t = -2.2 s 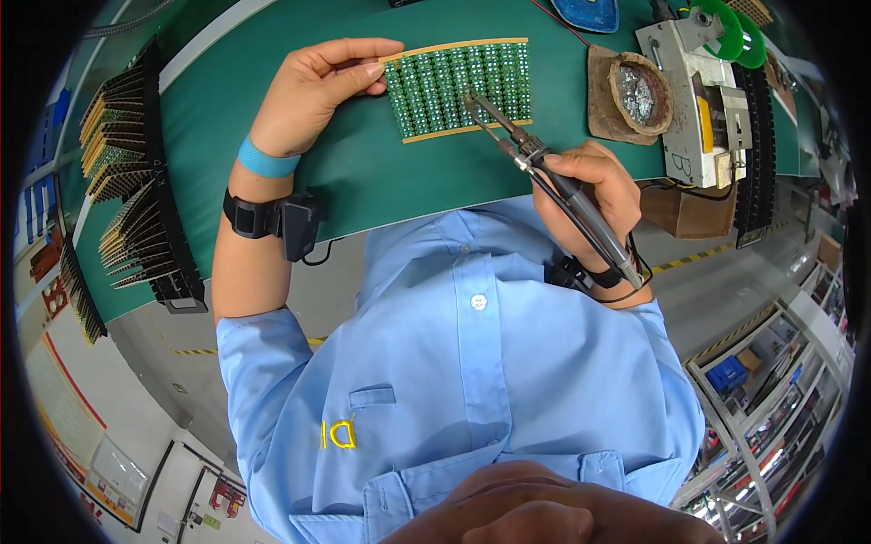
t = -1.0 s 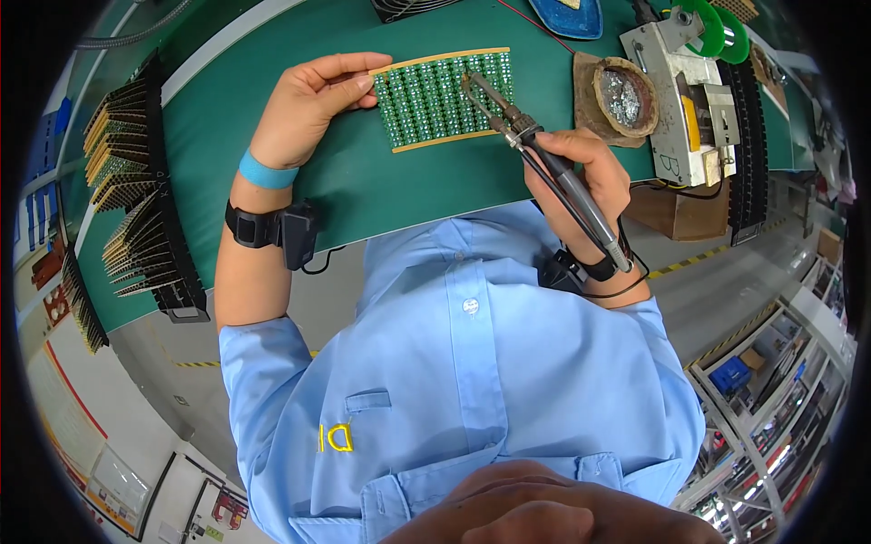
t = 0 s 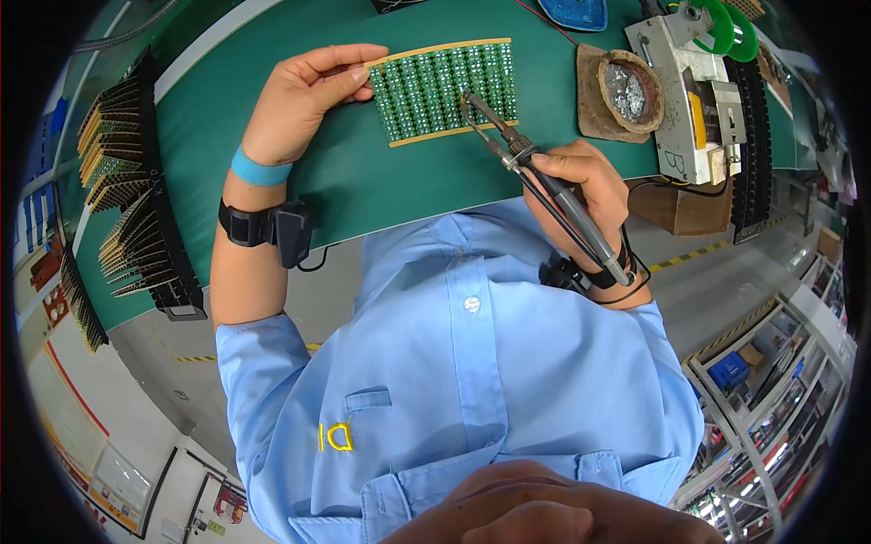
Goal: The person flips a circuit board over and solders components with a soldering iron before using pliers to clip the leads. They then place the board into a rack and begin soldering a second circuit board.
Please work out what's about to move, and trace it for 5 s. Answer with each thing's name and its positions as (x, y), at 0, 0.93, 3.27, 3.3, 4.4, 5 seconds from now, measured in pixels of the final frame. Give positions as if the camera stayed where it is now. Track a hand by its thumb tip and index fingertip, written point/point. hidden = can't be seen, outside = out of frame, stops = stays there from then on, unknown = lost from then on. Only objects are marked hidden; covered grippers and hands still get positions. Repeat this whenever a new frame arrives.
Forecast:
soldering iron with feed tube: (547, 182) (554, 184) (607, 200) (623, 200) (570, 207) (566, 182)
right hand: (525, 171)/(541, 157) (530, 170)/(545, 156) (589, 190)/(612, 180) (604, 188)/(630, 180) (547, 192)/(565, 182) (541, 168)/(560, 156)

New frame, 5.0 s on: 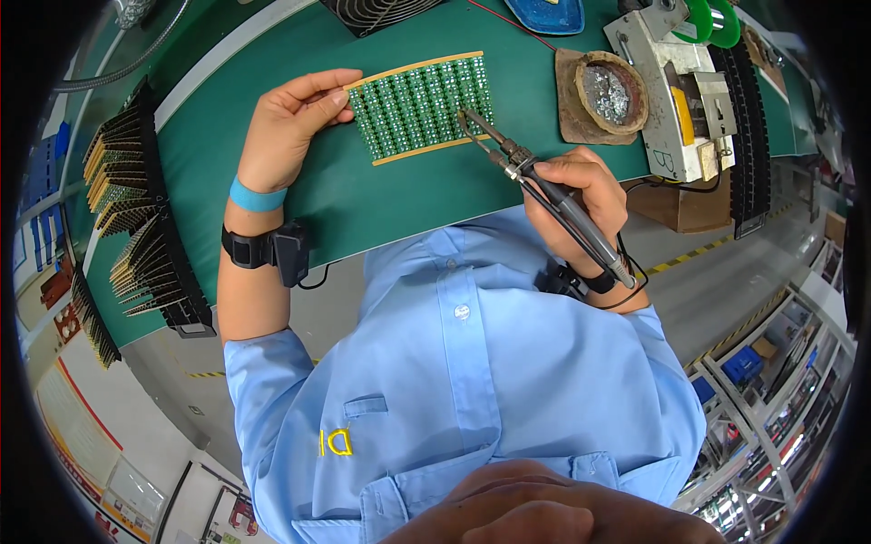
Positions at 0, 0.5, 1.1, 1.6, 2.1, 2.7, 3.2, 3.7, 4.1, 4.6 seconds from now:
soldering iron with feed tube: (550, 190) (542, 186) (541, 186) (563, 202) (637, 203) (562, 169) (563, 185) (554, 177) (555, 176) (568, 184)
right hand: (525, 179)/(541, 166) (515, 178)/(532, 162) (520, 177)/(534, 164) (543, 189)/(559, 179) (610, 187)/(639, 180) (534, 164)/(553, 145) (538, 175)/(559, 162) (527, 172)/(544, 154) (530, 167)/(544, 152) (539, 172)/(557, 155)

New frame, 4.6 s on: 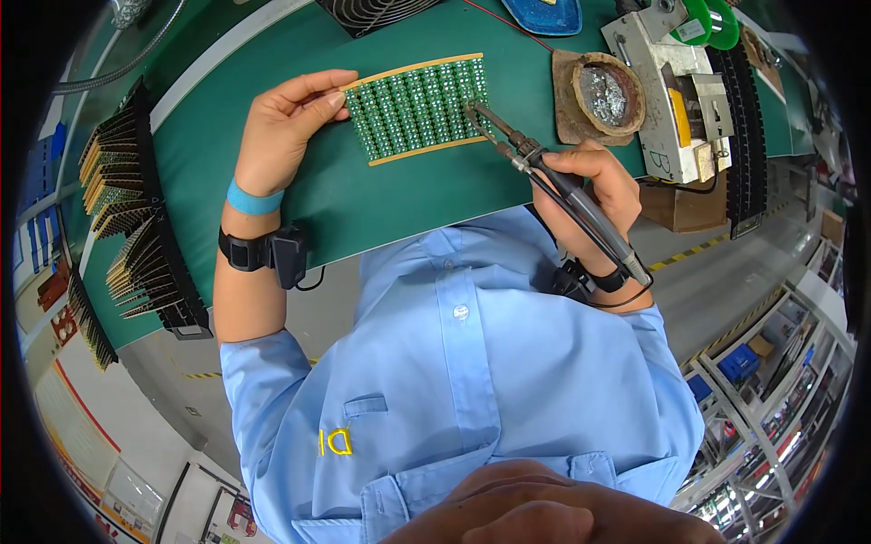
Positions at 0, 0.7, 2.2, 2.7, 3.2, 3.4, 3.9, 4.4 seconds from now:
soldering iron with feed tube: (562, 185) (591, 195) (637, 189) (553, 185) (548, 181) (568, 197) (627, 211) (564, 225)
right hand: (533, 173)/(551, 157) (572, 186)/(591, 172) (628, 179)/(657, 178) (528, 178)/(543, 165) (527, 173)/(542, 162) (541, 186)/(560, 177) (612, 201)/(632, 196) (545, 212)/(559, 200)

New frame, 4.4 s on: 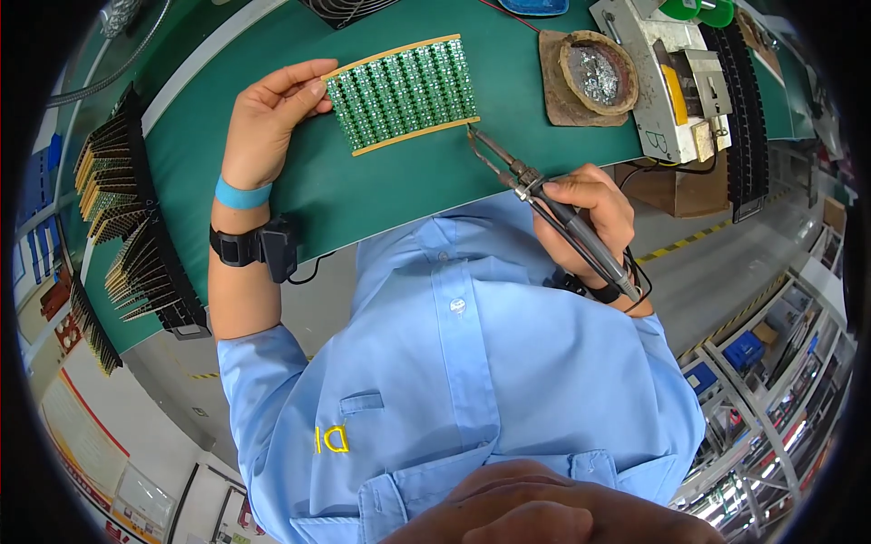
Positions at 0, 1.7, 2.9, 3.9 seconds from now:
soldering iron with feed tube: (557, 209) (543, 184) (589, 207) (552, 169)
right hand: (537, 196)/(550, 183) (520, 170)/(534, 159) (579, 190)/(599, 177) (523, 163)/(544, 144)

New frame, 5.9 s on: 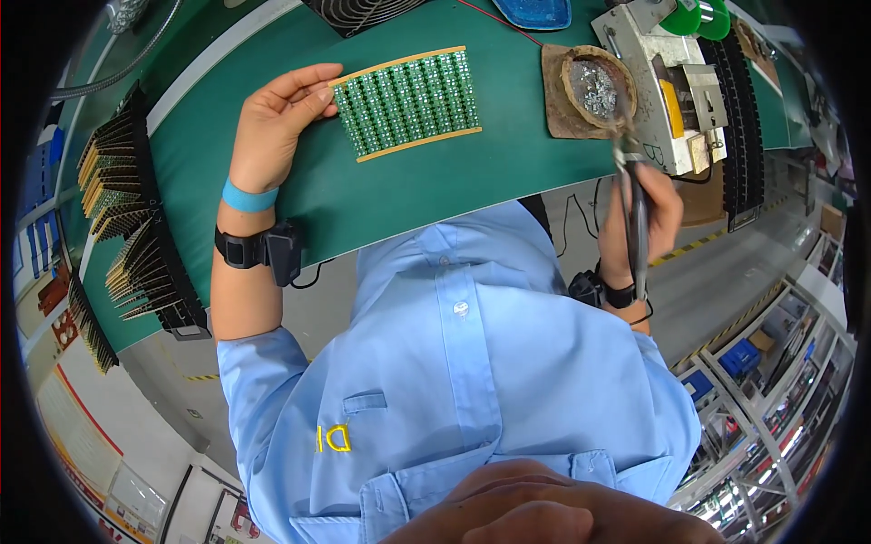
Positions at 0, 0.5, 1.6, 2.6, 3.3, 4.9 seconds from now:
green circuit board panel: (407, 102) (405, 103) (407, 101) (408, 101) (412, 100) (444, 183)
soldering iron with feed tube: (633, 190) (615, 177) (554, 177) (622, 179) (565, 143) (544, 178)
left hand: (326, 89)/(334, 67) (327, 87)/(338, 67) (328, 88)/(339, 66) (327, 84)/(337, 64) (332, 85)/(343, 64) (394, 248)/(399, 201)
right hand: (622, 186)/(647, 187) (593, 168)/(618, 160) (528, 164)/(544, 154) (616, 178)/(638, 175) (541, 154)/(535, 132) (504, 212)/(522, 186)

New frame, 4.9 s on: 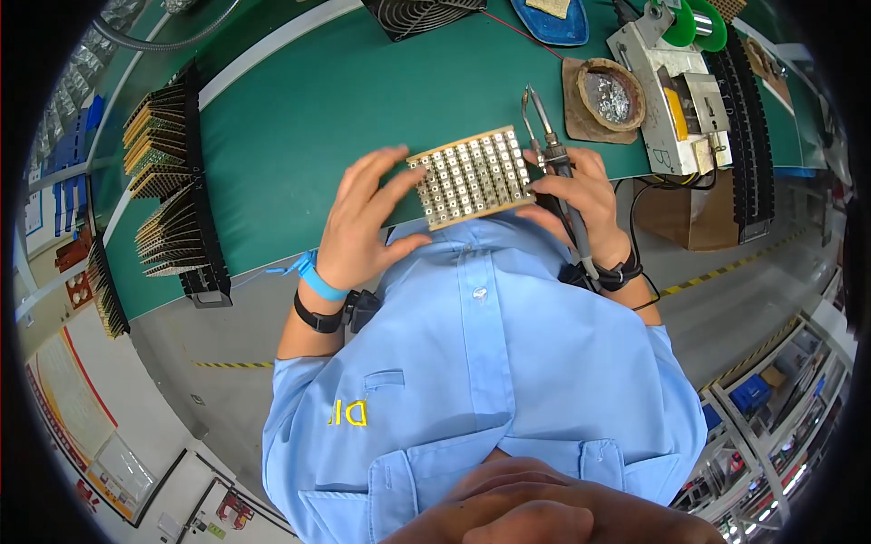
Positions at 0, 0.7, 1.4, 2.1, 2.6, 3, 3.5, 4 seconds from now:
green circuit board panel: (472, 177) (476, 195) (475, 203) (467, 201) (481, 170) (537, 222) (665, 166) (747, 33)
soldering iron with feed tube: (562, 180) (578, 178) (581, 175) (577, 177) (564, 181) (599, 168) (741, 217) (779, 75)
left hand: (422, 234)/(432, 188) (425, 238)/(388, 138) (427, 252)/(380, 147) (419, 255)/(373, 137) (460, 219)/(403, 106) (496, 270)/(544, 232) (585, 388)/(634, 329) outside
right hand: (525, 210)/(542, 184) (526, 204)/(548, 190) (526, 204)/(550, 185) (527, 218)/(551, 188) (525, 217)/(541, 189) (565, 175)/(577, 156) (720, 214)/(726, 194) (781, 57)/(781, 53)

